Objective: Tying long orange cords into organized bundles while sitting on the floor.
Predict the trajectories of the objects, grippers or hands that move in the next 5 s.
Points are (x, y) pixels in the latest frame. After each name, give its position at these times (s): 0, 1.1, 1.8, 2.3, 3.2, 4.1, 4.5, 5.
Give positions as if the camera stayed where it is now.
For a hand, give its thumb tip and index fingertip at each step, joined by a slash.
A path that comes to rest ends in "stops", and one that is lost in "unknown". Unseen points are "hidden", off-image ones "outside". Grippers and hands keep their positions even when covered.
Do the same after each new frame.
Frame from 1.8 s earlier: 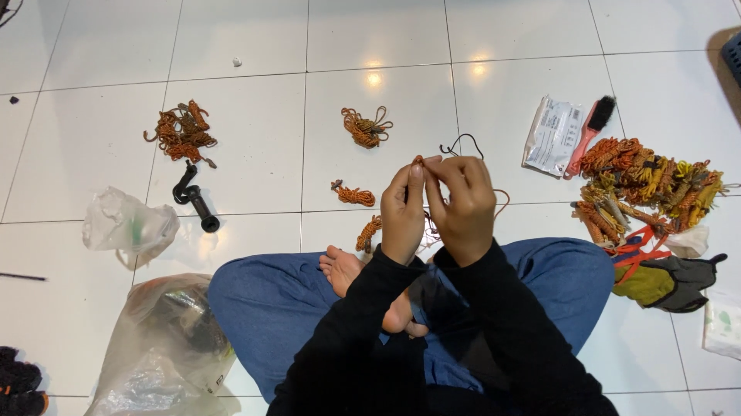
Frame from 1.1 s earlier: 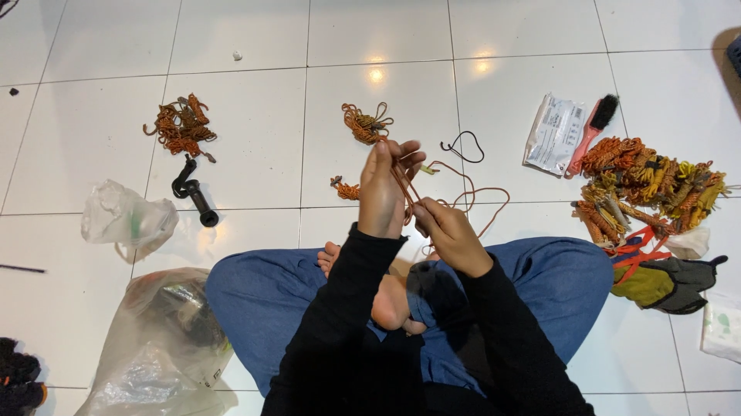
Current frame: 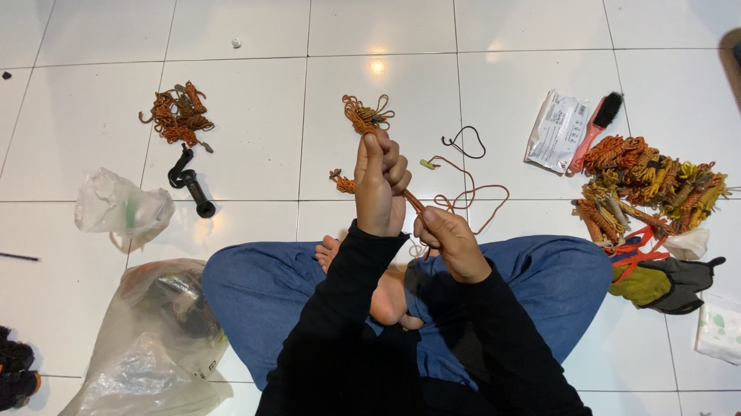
long orange cord with yellow-green tensioner: (409, 196) (399, 214) (410, 221) (404, 231) (411, 189) (425, 213) (431, 190) (369, 189)
left hand: (362, 136)/(383, 148) (399, 206)/(414, 214) (405, 221)/(405, 240) (390, 231)/(381, 251) (387, 213)/(383, 220) (420, 199)/(429, 222) (415, 185)/(437, 195) (342, 160)/(367, 162)
right hand: (429, 210)/(417, 237) (407, 227)/(406, 246) (415, 237)/(408, 193) (422, 228)/(427, 241) (435, 170)/(430, 162) (430, 203)/(431, 206) (443, 185)/(444, 180) (496, 213)/(492, 205)

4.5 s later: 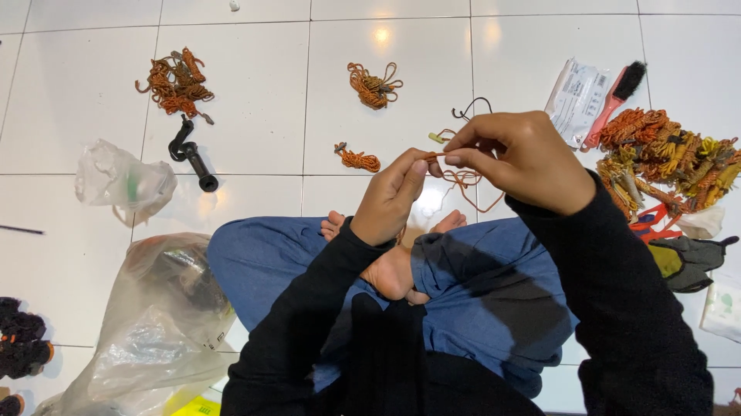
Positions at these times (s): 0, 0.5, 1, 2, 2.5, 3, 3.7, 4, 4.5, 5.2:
long orange cord with yellow-green tensioner: (438, 164) (371, 163) (407, 160) (327, 155) (204, 147) (61, 137) (360, 168) (369, 173) (359, 175) (374, 178)
left hand: (421, 158)/(444, 170) (344, 131)/(370, 134) (401, 155)/(424, 151) (239, 97)/(269, 89) unknown
right hand: (451, 158)/(452, 153) (505, 189)/(502, 180) (411, 164)/(426, 137) (476, 212)/(469, 228) unknown

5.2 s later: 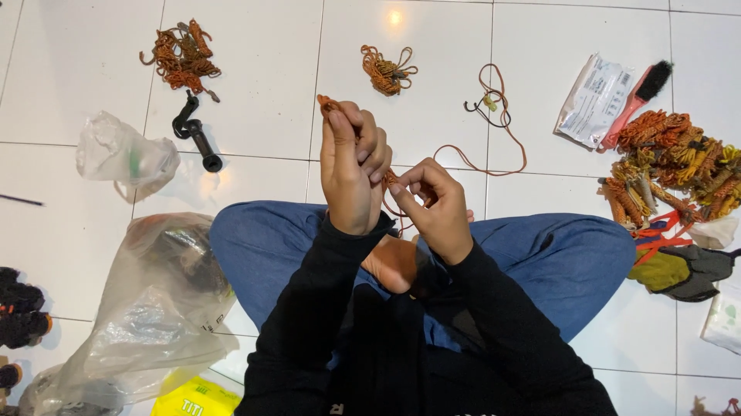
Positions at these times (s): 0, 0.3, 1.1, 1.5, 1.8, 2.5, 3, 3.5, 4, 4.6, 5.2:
long orange cord with yellow-green tensioner: (387, 176) (389, 180) (420, 158) (422, 163) (371, 149) (372, 139) (378, 177) (379, 180) (376, 180) (385, 178) (394, 178)
left hand: (327, 114)/(356, 121) (350, 125)/(379, 131) (411, 157)/(429, 183) (419, 161)/(431, 186) (338, 97)/(360, 113) (337, 92)/(364, 101) (338, 98)/(361, 114) (328, 91)/(342, 114) (319, 85)/(337, 104) (345, 97)/(365, 122) (330, 124)/(350, 134)
right hand: (388, 188)/(394, 189) (393, 187)/(394, 190) (433, 156)/(423, 138) (426, 147)/(427, 141) (441, 212)/(438, 185) (379, 189)/(385, 158) (387, 196)/(385, 191) (388, 210)/(386, 207) (384, 207)/(377, 200) (380, 213)/(385, 153) (410, 171)/(418, 205)

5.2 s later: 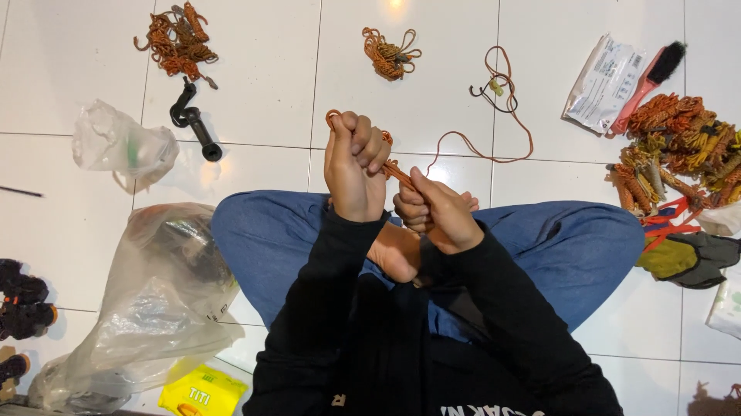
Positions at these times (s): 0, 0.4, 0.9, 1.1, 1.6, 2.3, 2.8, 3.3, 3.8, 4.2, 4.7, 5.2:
long orange cord with yellow-green tensioner: (396, 172) (394, 183) (396, 193) (396, 192) (396, 188) (402, 174) (391, 192) (397, 187) (419, 164) (438, 163) (450, 199) (445, 178)
left hand: (329, 116)/(349, 127) (337, 127)/(354, 141) (369, 134)/(378, 156) (362, 133)/(374, 151) (367, 134)/(382, 140) (391, 159)/(407, 170) (368, 139)/(388, 154) (383, 141)/(403, 159) (414, 150)/(430, 167) (439, 181)/(445, 182) (443, 188)/(443, 214) (433, 184)/(437, 207)
right hand: (412, 164)/(420, 199) (408, 164)/(405, 197) (402, 195)/(395, 213) (400, 196)/(397, 212) (407, 193)/(403, 219) (413, 200)/(405, 220) (422, 225)/(423, 224) (420, 212)/(415, 213) (412, 203)/(418, 195) (423, 206)/(423, 156) (456, 190)/(461, 195) (454, 146)/(448, 164)

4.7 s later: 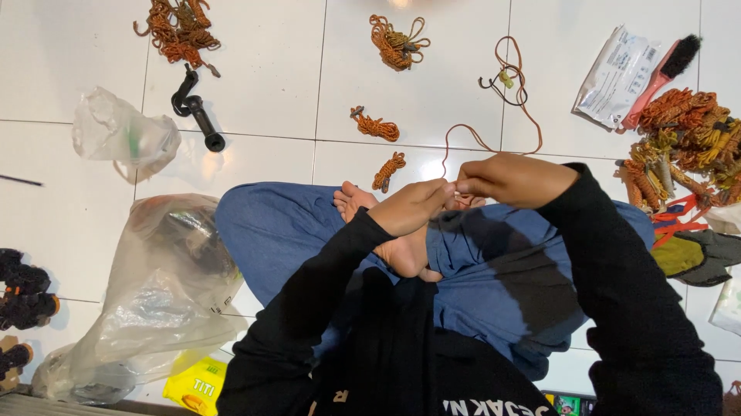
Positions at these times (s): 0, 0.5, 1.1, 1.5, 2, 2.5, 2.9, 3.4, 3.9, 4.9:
long orange cord with yellow-green tensioner: (455, 194) (451, 173) (440, 190) (443, 183) (443, 179) (440, 181) (440, 185) (440, 191) (440, 187) (429, 191)
left hand: (449, 182)/(448, 209) (439, 178)/(442, 202) (429, 199)/(427, 204) (427, 193)/(418, 194) (432, 192)/(425, 194) (429, 188)/(427, 192) (430, 195)/(427, 193) (430, 196)/(426, 196) (432, 198)/(422, 197) (428, 203)/(419, 207)
right hand: (462, 184)/(467, 189) (462, 140)/(455, 158) (441, 201)/(445, 200) (451, 170)/(454, 193) (453, 167)/(445, 169) (441, 190)/(439, 171) (436, 204)/(435, 185) (451, 183)/(442, 200) (445, 180)/(444, 184) (434, 197)/(434, 216)

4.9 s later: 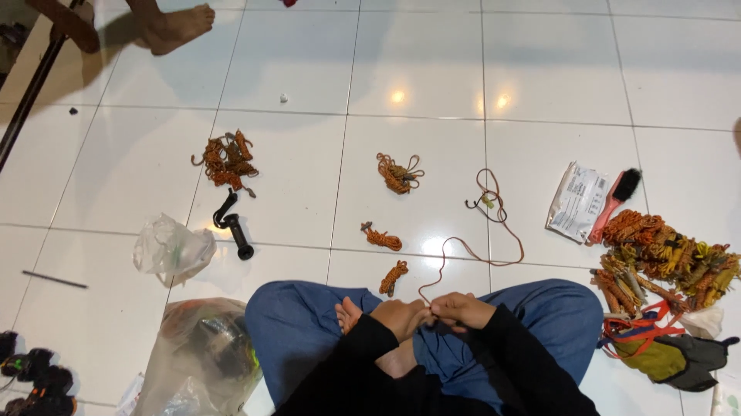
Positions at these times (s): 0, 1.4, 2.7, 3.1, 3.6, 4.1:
long orange cord with yellow-green tensioner: (427, 300) (437, 277) (423, 279) (438, 325) (428, 304) (431, 320)
left hand: (426, 313)/(419, 316) (425, 302)/(427, 286) (413, 270)/(423, 291) (429, 325)/(427, 343) (421, 305)/(429, 317) (422, 296)/(433, 319)
right hand: (432, 307)/(433, 325) (427, 296)/(424, 293) (443, 303)/(445, 302) (437, 312)/(441, 320) (427, 316)/(430, 319) (440, 309)/(433, 291)

